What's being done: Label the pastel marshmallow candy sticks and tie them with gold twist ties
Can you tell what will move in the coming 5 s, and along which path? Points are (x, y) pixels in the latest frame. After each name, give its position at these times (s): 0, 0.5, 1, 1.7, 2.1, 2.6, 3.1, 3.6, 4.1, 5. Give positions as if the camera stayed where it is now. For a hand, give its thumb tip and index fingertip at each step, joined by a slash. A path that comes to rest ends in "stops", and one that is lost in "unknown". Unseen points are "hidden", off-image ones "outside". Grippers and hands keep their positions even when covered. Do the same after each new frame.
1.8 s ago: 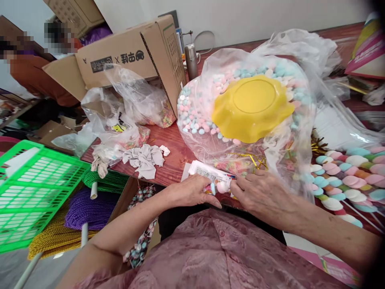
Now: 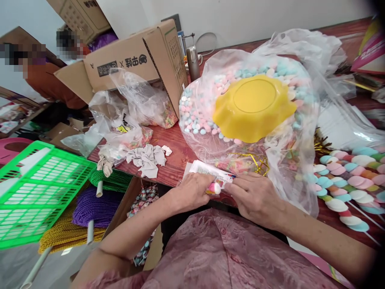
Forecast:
pastel marshmallow candy stick: (213, 189) (212, 186) (209, 192) (214, 206) (217, 219) (213, 212) (217, 188) (205, 182) (215, 178) (214, 174)
printed clear candy wrapper: (215, 188) (214, 187) (210, 190) (214, 210) (212, 221) (210, 214) (219, 187) (203, 185) (214, 182) (214, 176)
left hand: (210, 192)/(209, 192) (224, 197)/(226, 180) (219, 179)/(215, 190) (226, 184)/(224, 197) (237, 236)/(224, 227) (233, 204)/(227, 213) (222, 188)/(215, 200) (215, 168)/(216, 176) (223, 164)/(223, 171) (220, 163)/(219, 174)
right hand: (232, 189)/(225, 191) (224, 184)/(221, 189) (231, 177)/(222, 167) (234, 178)/(223, 174) (238, 215)/(233, 215) (239, 206)/(226, 196) (237, 165)/(237, 173) (244, 147)/(245, 149) (235, 154)/(231, 156) (223, 166)/(213, 154)

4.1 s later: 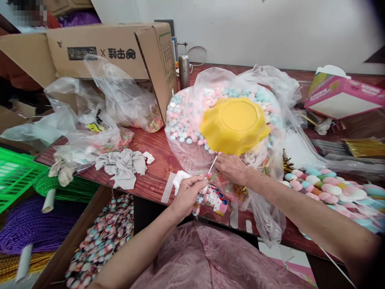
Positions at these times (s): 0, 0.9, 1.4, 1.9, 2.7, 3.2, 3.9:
pastel marshmallow candy stick: (202, 193) (200, 188) (208, 191) (191, 231) (220, 184) (191, 227) (113, 234)
printed clear candy wrapper: (200, 198) (200, 191) (210, 195) (188, 231) (220, 187) (191, 236) (111, 236)
gold twist tie: hidden (203, 175) (213, 183) (211, 219) (221, 169) (194, 197) hidden
left hand: (211, 180)/(209, 185) (207, 178)/(205, 188) (215, 185)/(216, 192) (215, 245)/(204, 240) (218, 216)/(222, 210) (195, 197)/(182, 158) (111, 231)/(123, 222)
right hand: (219, 167)/(215, 168) (209, 181)/(201, 167) (213, 187)/(215, 192) (227, 237)/(210, 236) (226, 178)/(222, 184) (203, 202)/(200, 200) (171, 243)/(168, 242)

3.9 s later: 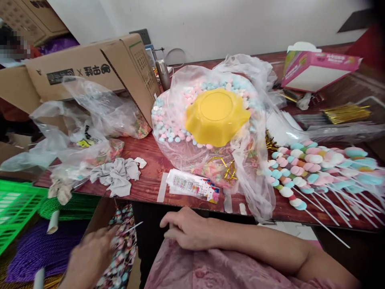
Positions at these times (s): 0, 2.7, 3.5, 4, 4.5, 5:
pastel marshmallow candy stick: hidden (246, 197) (240, 198) (239, 193) (238, 189) (226, 181)
left hand: (114, 237)/(125, 226) (200, 179)/(199, 186) (194, 186)/(192, 190) (194, 186)/(193, 189) (195, 186)/(194, 189) (198, 187)/(196, 190)
right hand: (168, 236)/(165, 236) (275, 195)/(273, 190) (265, 205)/(260, 198) unknown

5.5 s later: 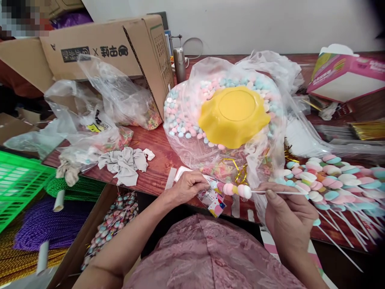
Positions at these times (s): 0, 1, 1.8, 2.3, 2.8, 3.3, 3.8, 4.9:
pastel marshmallow candy stick: (232, 189) (215, 190) (206, 193) (206, 184) (210, 194) (211, 192) (213, 191) (201, 206)
printed clear candy wrapper: (212, 200) (214, 204) (211, 203) (211, 198) (213, 205) (213, 203) (213, 203) (200, 209)
left hand: (211, 187)/(209, 191) (221, 203)/(212, 192) (221, 213)/(217, 206) (197, 201)/(196, 184) (217, 221)/(214, 204) (215, 217)/(209, 202) (208, 204)/(203, 199) (215, 210)/(215, 201)
right hand: (269, 192)/(273, 192) (246, 186)/(251, 186) (221, 183)/(228, 184) (228, 175)/(232, 173) (234, 175)/(236, 176) (236, 175)/(238, 179) (240, 173)/(244, 178) (215, 187)/(215, 194)

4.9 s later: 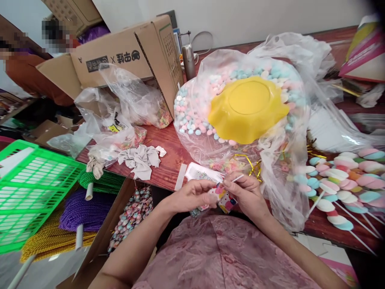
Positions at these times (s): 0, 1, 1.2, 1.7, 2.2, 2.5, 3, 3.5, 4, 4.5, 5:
pastel marshmallow candy stick: (209, 200) (212, 200) (206, 200) (200, 223) (201, 217) (217, 205) (217, 181) (218, 174) (218, 185) (221, 184) (209, 219)
printed clear candy wrapper: (208, 202) (211, 206) (206, 205) (197, 223) (198, 218) (223, 206) (219, 182) (221, 177) (220, 187) (223, 189) (207, 220)
gold twist tie: hidden hidden hidden hidden hidden hidden (242, 153) (248, 149) (218, 172) (221, 173) (231, 211)
left hand: (223, 204)/(225, 196) (212, 178)/(215, 189) (218, 184)/(215, 192) (221, 220)/(210, 225) (218, 205)/(209, 212) (219, 199)/(219, 206) (217, 178)/(214, 189) (224, 171)/(220, 182) (225, 177)/(219, 189) (226, 178)/(218, 191) (230, 220)/(228, 225)
right hand: (223, 182)/(224, 189) (219, 183)/(215, 179) (219, 179)/(214, 181) (223, 206)/(221, 210) (227, 208)/(213, 201) (228, 193)/(230, 202) (250, 158)/(248, 161) (248, 159)/(245, 152) (229, 178)/(218, 167) (228, 184)/(229, 186) (248, 219)/(228, 217)

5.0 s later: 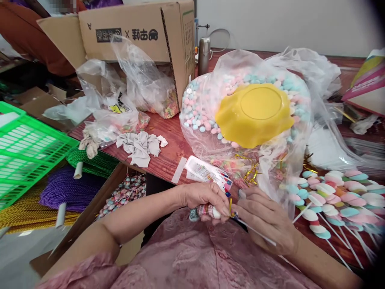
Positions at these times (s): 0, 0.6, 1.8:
pastel marshmallow candy stick: (208, 212) (204, 221) (183, 178)
printed clear candy wrapper: (205, 213) (202, 220) (183, 175)
gold twist tie: (230, 207) (222, 228) (183, 202)
left hand: (228, 216)/(225, 220) (223, 246)/(219, 238) (180, 208)/(186, 161)
right hand: (245, 216)/(227, 213) (231, 233)/(226, 236) (183, 199)/(191, 206)

